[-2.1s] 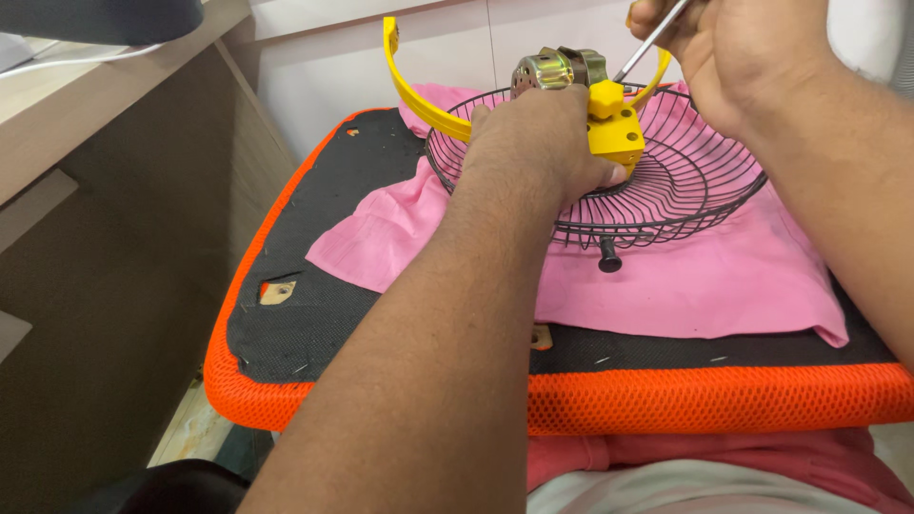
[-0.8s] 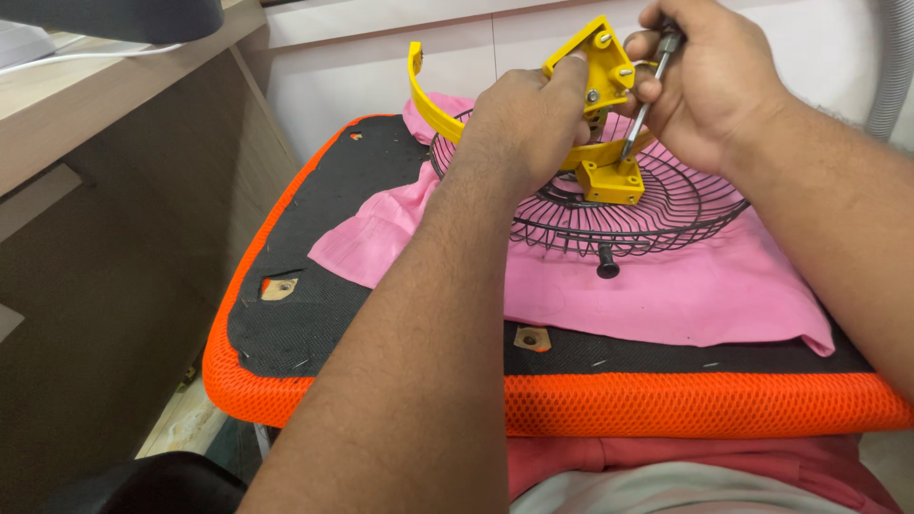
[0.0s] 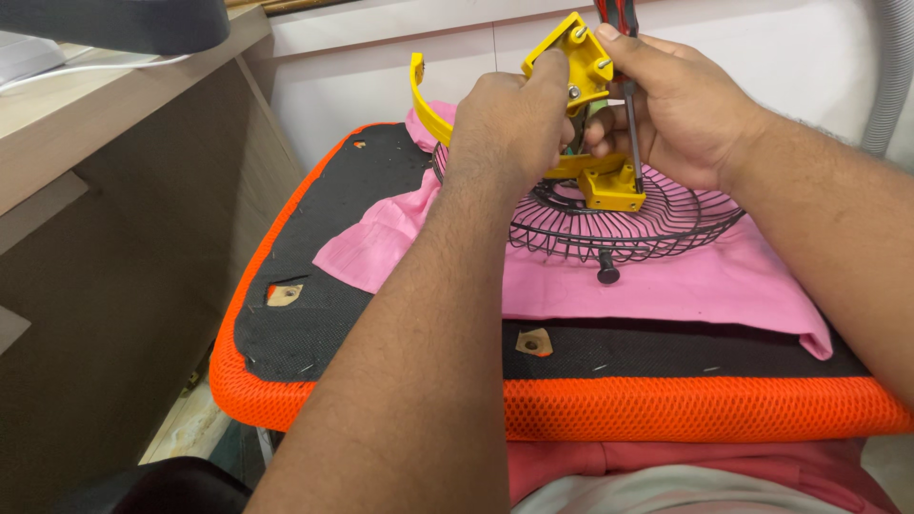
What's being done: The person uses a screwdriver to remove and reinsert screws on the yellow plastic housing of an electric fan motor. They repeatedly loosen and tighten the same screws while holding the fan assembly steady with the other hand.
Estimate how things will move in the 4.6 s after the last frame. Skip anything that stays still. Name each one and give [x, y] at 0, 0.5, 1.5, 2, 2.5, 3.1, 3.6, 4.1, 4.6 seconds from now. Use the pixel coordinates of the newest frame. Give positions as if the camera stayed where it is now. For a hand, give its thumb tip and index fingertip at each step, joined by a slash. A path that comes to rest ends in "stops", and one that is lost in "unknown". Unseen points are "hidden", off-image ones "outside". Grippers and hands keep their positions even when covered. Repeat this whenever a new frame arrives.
red and black screwdriver: [627, 64] [628, 62] [625, 65] [624, 59] [621, 60] [620, 74] [599, 83] [594, 72] [568, 78]
yellow housing cover with knob: [576, 60] [558, 43] [565, 56] [575, 82] [571, 84] [533, 62] [522, 61] [512, 63] [497, 69]
left hand: [561, 70]/[556, 116] [544, 49]/[549, 103] [551, 78]/[540, 101] [550, 114]/[534, 54] [594, 126]/[546, 70] [550, 98]/[499, 67] [546, 87]/[484, 71] [539, 86]/[480, 69] [531, 93]/[476, 62]
right hand: [609, 27]/[573, 69] [609, 31]/[579, 53] [618, 17]/[573, 69] [594, 49]/[577, 79] [608, 53]/[579, 86] [623, 55]/[591, 80] [607, 49]/[574, 101] [609, 42]/[566, 80] [588, 62]/[570, 110]

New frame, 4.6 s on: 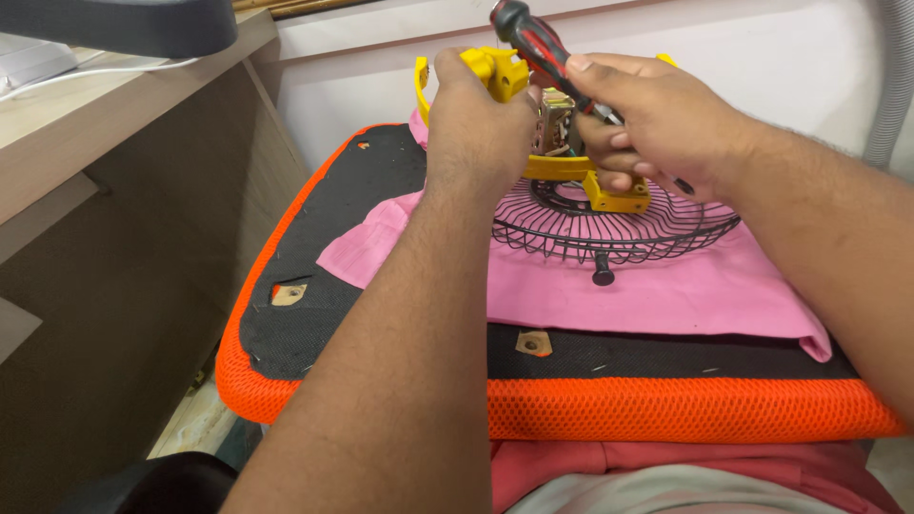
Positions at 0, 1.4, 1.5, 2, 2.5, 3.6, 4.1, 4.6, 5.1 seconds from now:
red and black screwdriver: [568, 80] [611, 66] [561, 86] [566, 83] [609, 60] [616, 52] [575, 87] [574, 68] [578, 68]
yellow housing cover with knob: [498, 71] [519, 78] [512, 80] [514, 74] [517, 78] [512, 71] [503, 60] [484, 59] [485, 58]
left hand: [532, 95]/[477, 64] [544, 112]/[493, 60] [542, 110]/[491, 61] [541, 102]/[491, 59] [544, 103]/[489, 57] [548, 85]/[488, 55] [551, 62]/[484, 64] [502, 52]/[484, 59] [474, 25]/[471, 83]
right hand: [589, 63]/[571, 112] [624, 58]/[597, 81] [589, 81]/[574, 112] [595, 79]/[578, 113] [622, 57]/[581, 71] [643, 50]/[596, 67] [611, 78]/[584, 130] [613, 60]/[578, 114] [611, 58]/[579, 109]

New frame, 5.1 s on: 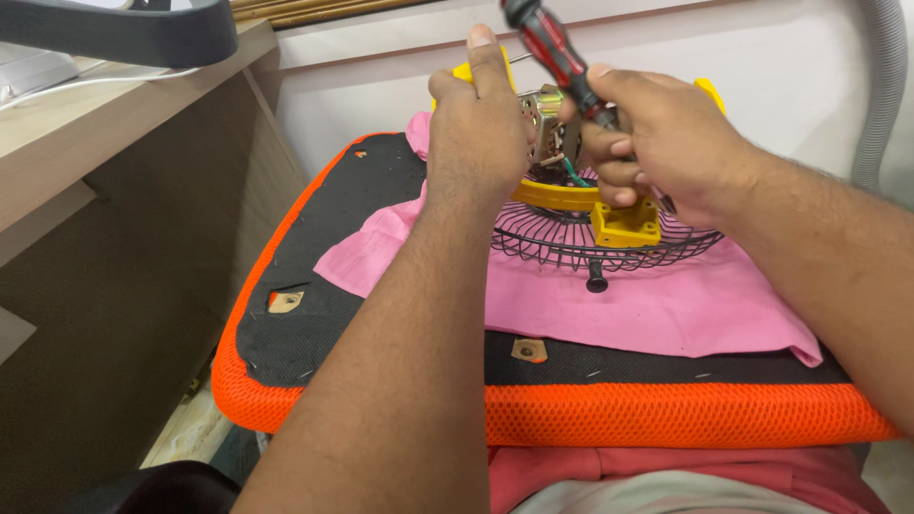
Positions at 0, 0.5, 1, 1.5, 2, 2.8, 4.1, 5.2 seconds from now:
red and black screwdriver: [576, 83] [571, 78] [602, 75] [585, 82] [594, 90] [642, 115] [638, 142] [626, 91]
left hand: [476, 40]/[471, 95] [468, 26]/[471, 92] [468, 27]/[474, 89] [474, 29]/[477, 91] [483, 28]/[476, 83] [495, 29]/[488, 86] [506, 40]/[484, 87] [481, 28]/[465, 82]
right hand: [608, 74]/[577, 122] [597, 79]/[577, 126] [613, 52]/[590, 104] [604, 63]/[577, 121] [608, 56]/[602, 131] [650, 32]/[590, 101] [658, 49]/[629, 92] [706, 29]/[672, 64]

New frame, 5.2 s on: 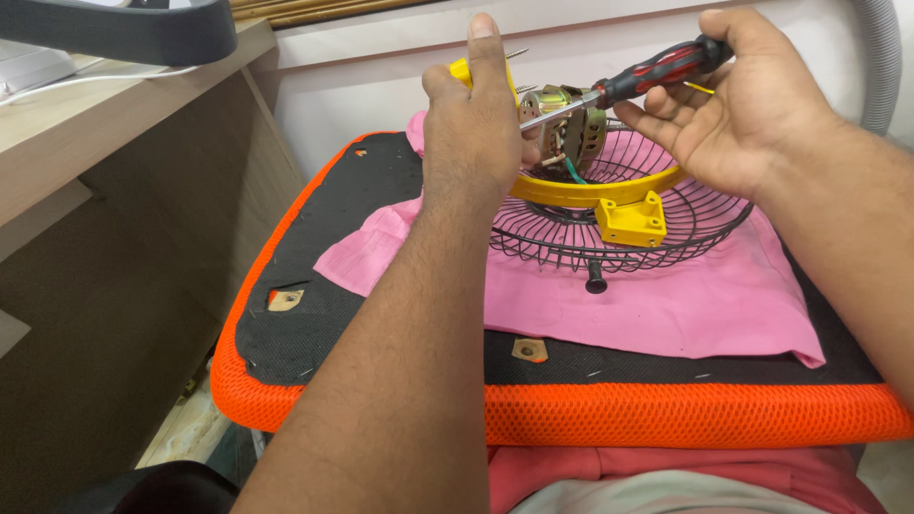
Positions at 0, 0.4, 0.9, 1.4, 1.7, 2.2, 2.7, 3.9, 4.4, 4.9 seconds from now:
red and black screwdriver: [631, 83] [618, 73] [573, 123] [587, 93] [570, 119] [584, 103] [565, 131] [568, 142] [565, 151] [562, 163]
yellow housing cover with knob: [478, 73] [460, 64] [460, 66] [487, 86] [491, 87] [492, 82] [492, 82] [481, 83] [475, 83] [465, 77]
left hand: [482, 19]/[466, 76] [494, 33]/[438, 73] [491, 50]/[450, 73] [474, 50]/[450, 65] [467, 46]/[460, 67] [465, 42]/[461, 69] [464, 40]/[461, 68] [453, 44]/[453, 76] [470, 44]/[464, 74] [457, 42]/[462, 74]
right hand: [715, 18]/[680, 54] [702, 31]/[663, 55] [620, 114]/[565, 124] [605, 94]/[582, 94] [588, 120]/[556, 90] [585, 112]/[551, 78] [577, 131]/[542, 102] [573, 146]/[533, 116] [568, 149]/[537, 125] [556, 173]/[519, 146]

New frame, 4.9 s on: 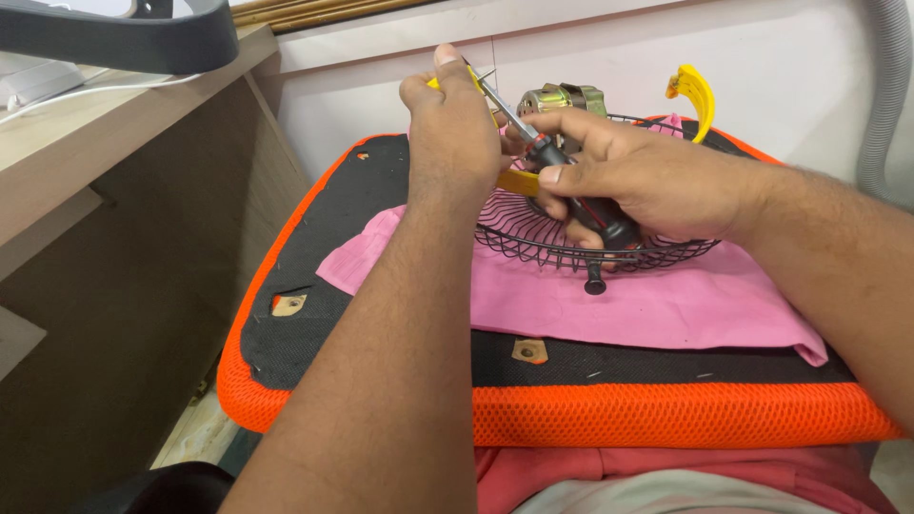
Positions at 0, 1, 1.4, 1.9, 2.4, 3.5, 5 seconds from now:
red and black screwdriver: [557, 164] [639, 94] [619, 121] [630, 121] [632, 127] [655, 125] [653, 141]
yellow housing cover with knob: [460, 80] [557, 134] [570, 144] [589, 153] [605, 161] [622, 135] [623, 154]
left hand: [451, 45]/[458, 77] [539, 61]/[555, 123] [557, 67]/[572, 123] [584, 107]/[575, 119] [590, 156]/[580, 128] [624, 145]/[573, 121] [624, 164]/[586, 157]
right hand: [550, 175]/[514, 148] [630, 69]/[605, 83] [594, 89]/[587, 123] [606, 104]/[592, 126] [609, 118]/[599, 135] [616, 97]/[608, 134] [610, 126]/[619, 152]

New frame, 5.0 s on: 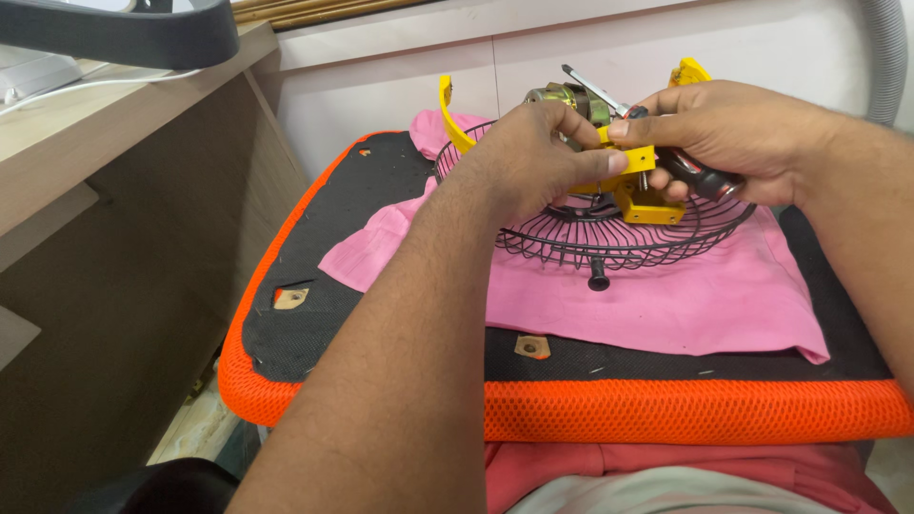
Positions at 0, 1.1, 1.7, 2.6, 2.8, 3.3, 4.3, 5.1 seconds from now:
red and black screwdriver: [657, 140] [709, 108] [711, 97] [670, 107] [673, 107] stops
yellow housing cover with knob: [627, 153] [617, 165] [605, 149] [594, 135] [598, 131] [596, 103] stops
curved yellow fan bracket: [644, 200] [656, 188] [645, 175] [609, 182] [612, 176] [598, 157] stops
left hand: [629, 162]/[590, 156] [629, 216]/[578, 149] [632, 191]/[578, 139] [635, 167]/[583, 149] [625, 137]/[588, 155] [610, 100]/[574, 136] [613, 102]/[579, 152] [595, 96]/[582, 144]
right hand: [614, 125]/[623, 150] [676, 80]/[663, 96] [674, 69]/[668, 83] [656, 67]/[633, 92] [663, 54]/[633, 91] [678, 37]/[636, 80] [693, 24]/[632, 82] [695, 25]/[632, 83]

